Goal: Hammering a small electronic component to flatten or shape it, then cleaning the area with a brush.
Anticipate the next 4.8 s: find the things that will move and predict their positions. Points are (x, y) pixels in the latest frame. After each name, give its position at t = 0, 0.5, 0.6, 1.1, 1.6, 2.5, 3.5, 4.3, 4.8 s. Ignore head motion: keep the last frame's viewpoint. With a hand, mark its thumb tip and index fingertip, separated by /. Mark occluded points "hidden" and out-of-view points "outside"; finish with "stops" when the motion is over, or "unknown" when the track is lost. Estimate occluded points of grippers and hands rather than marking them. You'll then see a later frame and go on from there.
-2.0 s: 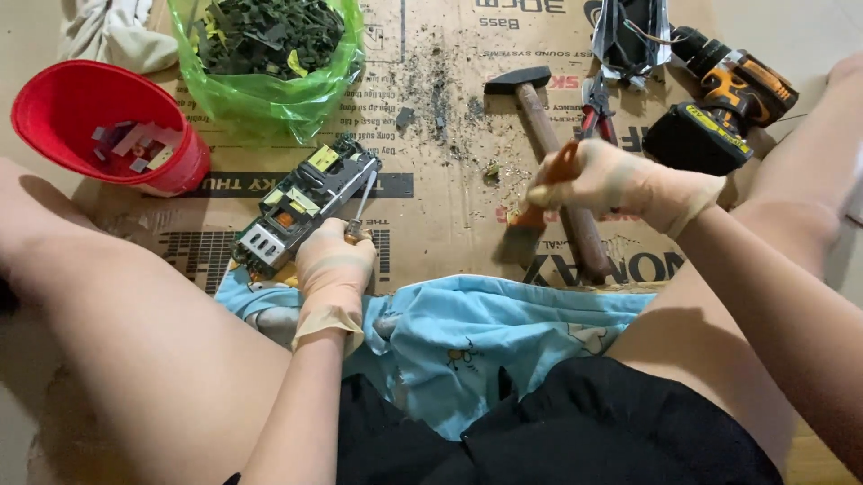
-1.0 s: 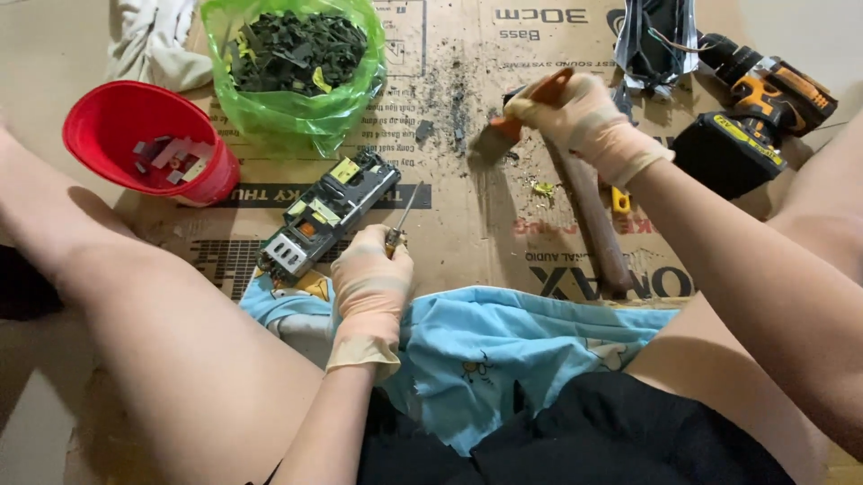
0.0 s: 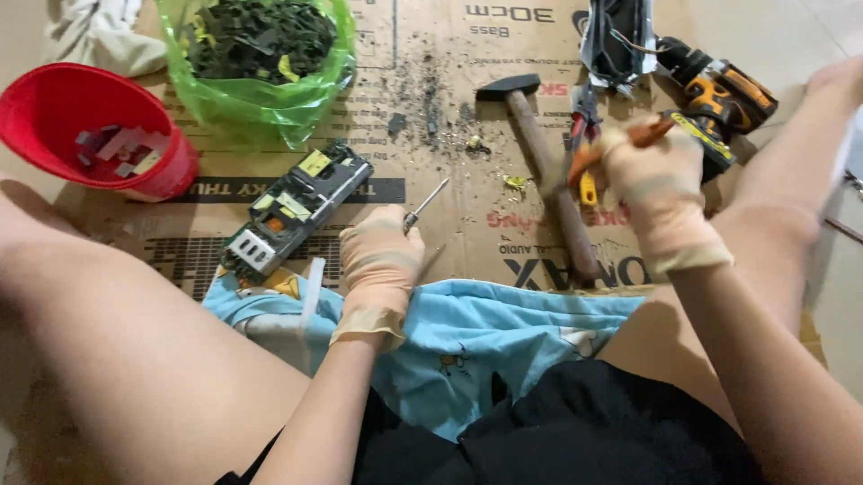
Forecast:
orange-handled paintbrush: (607, 148) (542, 119) (566, 132) (593, 166) (625, 164) (625, 170) (587, 153) (529, 108) (551, 113)
flathead screwdriver with amber handle: (415, 216) (413, 226) (412, 231) (427, 248) stops
left hand: (411, 230)/(401, 230) (411, 236)/(400, 238) (417, 235)/(401, 231) (467, 168)/(460, 149) (453, 148)/(449, 129) (478, 118)/(470, 108) (273, 103)/(251, 89) (392, 192)/(388, 187) (393, 196)/(388, 194)
right hand: (605, 137)/(604, 148) (555, 96)/(554, 109) (577, 107)/(580, 125) (604, 144)/(597, 152) (629, 149)/(625, 152) (634, 156)/(632, 165) (580, 145)/(581, 167) (546, 95)/(543, 98) (557, 93)/(562, 88)

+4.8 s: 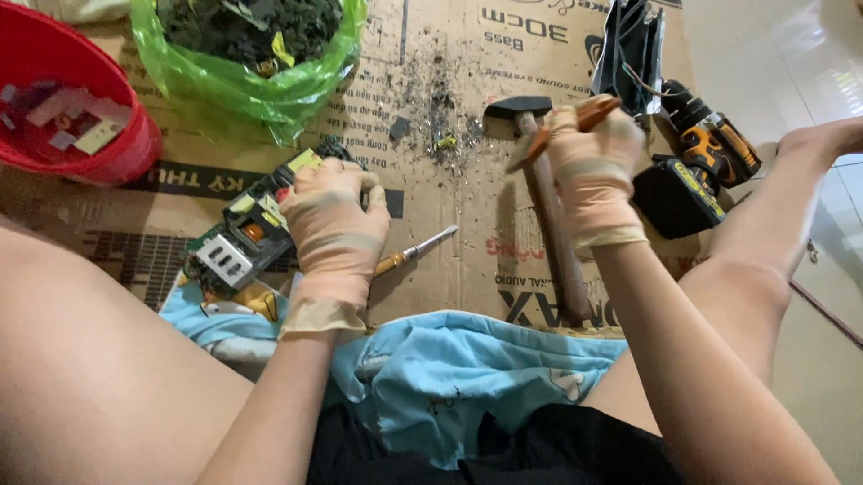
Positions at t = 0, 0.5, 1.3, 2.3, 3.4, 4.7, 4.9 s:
orange-handled paintbrush: (556, 132) (528, 151) (515, 136) (518, 153) (489, 161) (642, 167) (647, 184)
flathead screwdriver with amber handle: (411, 252) (411, 252) (411, 252) (411, 252) (423, 252) (644, 299) (644, 299)
wooden-handled hammer: (550, 209) (550, 209) (550, 209) (550, 209) (550, 209) (533, 185) (538, 193)
left hand: (379, 196)/(373, 192) (371, 191)/(366, 190) (373, 199)/(367, 196) (378, 201)/(373, 203) (403, 224)/(392, 228) (584, 263)/(558, 250) (559, 247)/(529, 231)
right hand: (565, 112)/(573, 109) (555, 127)/(565, 128) (524, 116)/(528, 121) (518, 138)/(526, 154) (501, 142)/(494, 155) (669, 179)/(665, 187) (642, 167)/(637, 175)

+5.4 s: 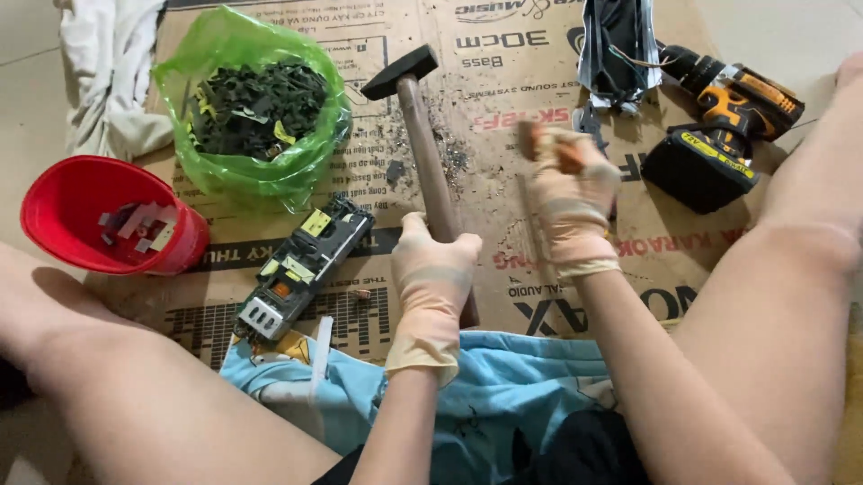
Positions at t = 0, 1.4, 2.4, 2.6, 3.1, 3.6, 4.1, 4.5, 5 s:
orange-handled paintbrush: (553, 145) (528, 227) (595, 181) (540, 193) (522, 271) (512, 231) (519, 182) (523, 186) (538, 132)
wooden-handled hammer: (430, 175) (408, 186) (438, 181) (435, 182) (412, 173) (405, 170) (427, 172) (424, 170) (420, 177)
left hand: (472, 243)/(442, 224) (452, 248)/(430, 233) (473, 243)/(451, 228) (472, 242)/(450, 229) (453, 232)/(437, 220) (447, 229)/(427, 216) (465, 236)/(437, 215) stops
right hand: (539, 138)/(544, 136) (522, 203)/(524, 212) (582, 172)/(592, 193) (533, 195)/(533, 208) (528, 248)/(517, 248) (516, 225)/(513, 221) (521, 185)/(509, 180) (528, 187)/(519, 185) (545, 114)/(547, 123)

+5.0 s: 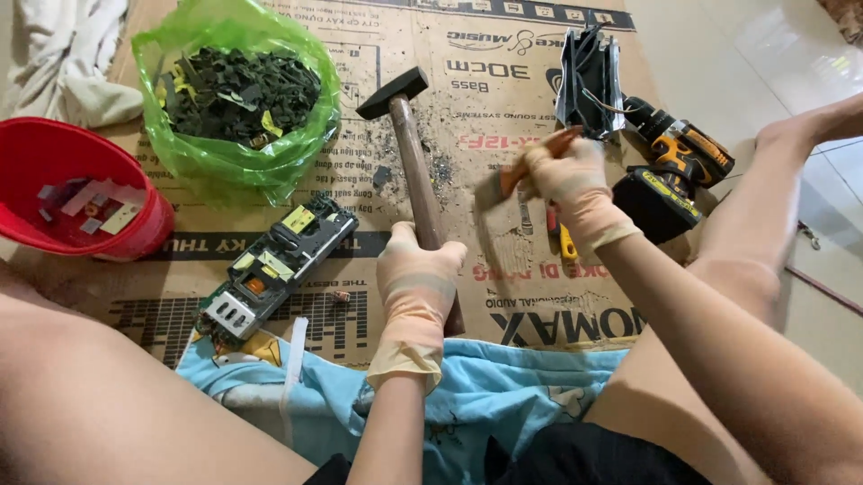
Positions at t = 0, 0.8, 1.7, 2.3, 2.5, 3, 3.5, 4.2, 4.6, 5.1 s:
orange-handled paintbrush: (523, 167) (551, 178) (515, 166) (518, 168) (523, 169) (502, 162) (523, 185) (527, 214) (535, 225) (499, 226)
wooden-handled hammer: (419, 191) (426, 195) (444, 202) (423, 199) (420, 199) (426, 196) (419, 193) (419, 191) (418, 190) (416, 183)
left hand: (454, 253)/(425, 231) (455, 258)/(432, 241) (476, 269)/(451, 246) (453, 263)/(434, 248) (452, 262)/(433, 247) (455, 260)/(434, 243) (453, 256)/(430, 242) (454, 256)/(431, 240) stops
right hand: (531, 152)/(531, 161) (545, 167)/(546, 175) (527, 156)/(537, 158) (530, 150)/(537, 157) (532, 145)/(557, 163) (510, 147)/(513, 148) (517, 181)/(522, 172) (535, 206)/(536, 206) (532, 212)/(539, 213) (506, 200)/(505, 214)

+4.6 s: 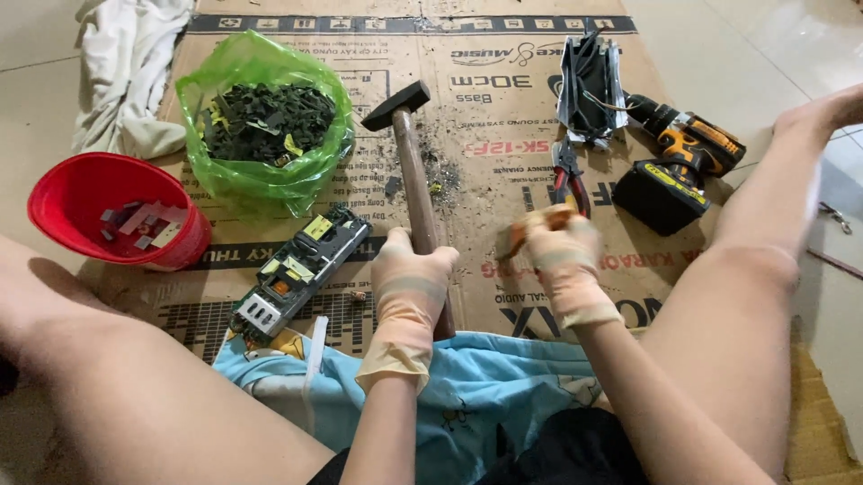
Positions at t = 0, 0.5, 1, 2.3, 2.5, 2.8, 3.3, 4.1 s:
orange-handled paintbrush: (537, 225) (502, 229) (589, 213) (486, 240) (416, 256) (398, 169) (404, 134) (331, 159)
flathead screwdriver with amber handle: (396, 301) (396, 301) (396, 301) (396, 301) (396, 301) (369, 282) (404, 275) (404, 275)
wooden-handled hammer: (418, 199) (415, 193) (460, 219) (525, 247) stops
left hand: (446, 257)/(428, 243) (446, 254)/(429, 241) (489, 277)/(464, 262) (345, 289)/(338, 293) (327, 275)/(328, 281) (368, 295)/(356, 308) (365, 292)/(362, 303) (363, 290)/(357, 298)
right hand: (533, 212)/(540, 214) (507, 203)/(507, 217) (574, 206)/(570, 213) (483, 222)/(480, 222) (416, 232)/(419, 236) (396, 159)/(398, 155) (398, 123)/(398, 125) (338, 142)/(343, 140)

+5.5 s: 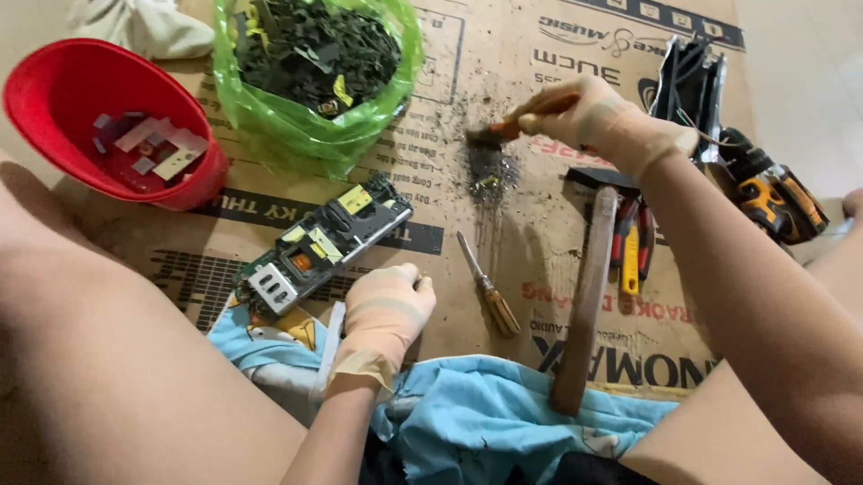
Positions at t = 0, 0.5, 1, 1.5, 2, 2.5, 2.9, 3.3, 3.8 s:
orange-handled paintbrush: (520, 121) (504, 104) (555, 120) (540, 113) (561, 107) (553, 143) (553, 160) (545, 164) (554, 165)
right hand: (527, 127)/(518, 114) (511, 119)/(499, 100) (547, 124)/(550, 108) (538, 127)/(528, 113) (559, 117)/(554, 109) (547, 141)/(547, 130) (543, 170)/(537, 154) (534, 175)/(532, 162) (555, 161)/(554, 156)

